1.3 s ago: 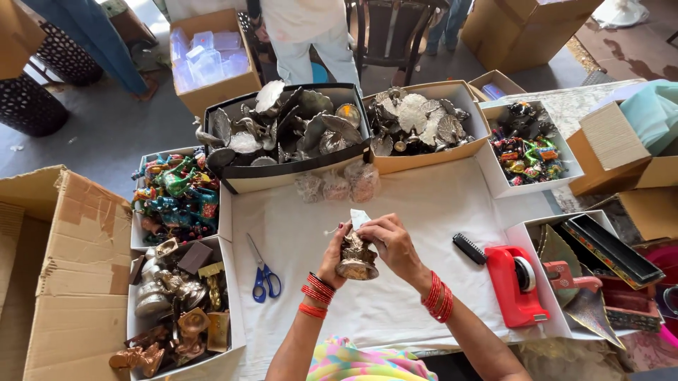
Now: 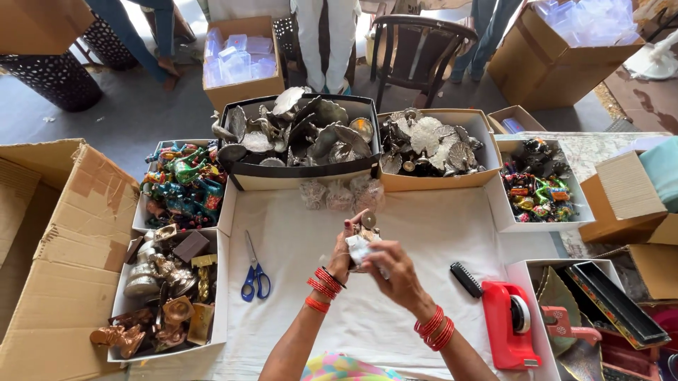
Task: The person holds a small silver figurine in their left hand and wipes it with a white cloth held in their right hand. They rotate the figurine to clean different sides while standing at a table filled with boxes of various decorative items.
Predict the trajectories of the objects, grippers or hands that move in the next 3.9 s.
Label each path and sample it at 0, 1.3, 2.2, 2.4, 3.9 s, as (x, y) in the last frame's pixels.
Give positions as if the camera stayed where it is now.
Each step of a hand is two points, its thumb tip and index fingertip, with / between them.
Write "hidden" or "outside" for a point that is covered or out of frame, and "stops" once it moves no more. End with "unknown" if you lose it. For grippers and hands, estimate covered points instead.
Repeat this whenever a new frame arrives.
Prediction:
white wiping cloth: (360, 250) (375, 249) (378, 243) (371, 238) (379, 248)
left hand: (344, 220)/(367, 210) (337, 222)/(351, 205) (339, 224)/(359, 217) (337, 224)/(355, 216) (359, 229)/(354, 234)
right hand: (365, 266)/(369, 259) (384, 242)/(379, 245) (382, 239)/(380, 241) (376, 243)/(376, 246) (378, 247)/(377, 243)

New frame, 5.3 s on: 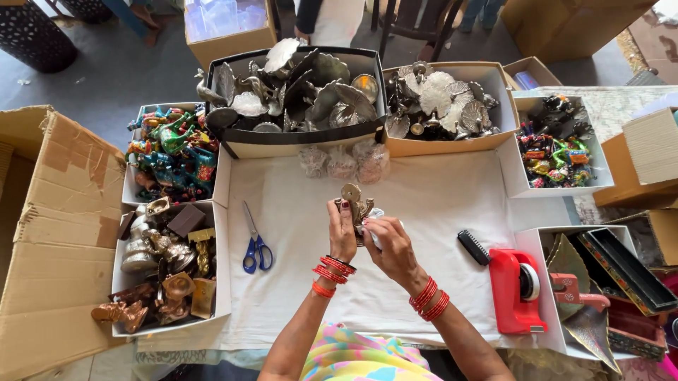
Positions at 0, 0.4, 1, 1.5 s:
white wiping cloth: (374, 223) (385, 223) (389, 230) (382, 226)
left hand: (345, 204)/(348, 205) (343, 204)/(347, 206) (379, 221)/(355, 205) (366, 212)/(357, 203)
right hand: (365, 231)/(370, 222) (379, 218)/(388, 211) (383, 217)/(389, 211) (379, 222)/(389, 218)

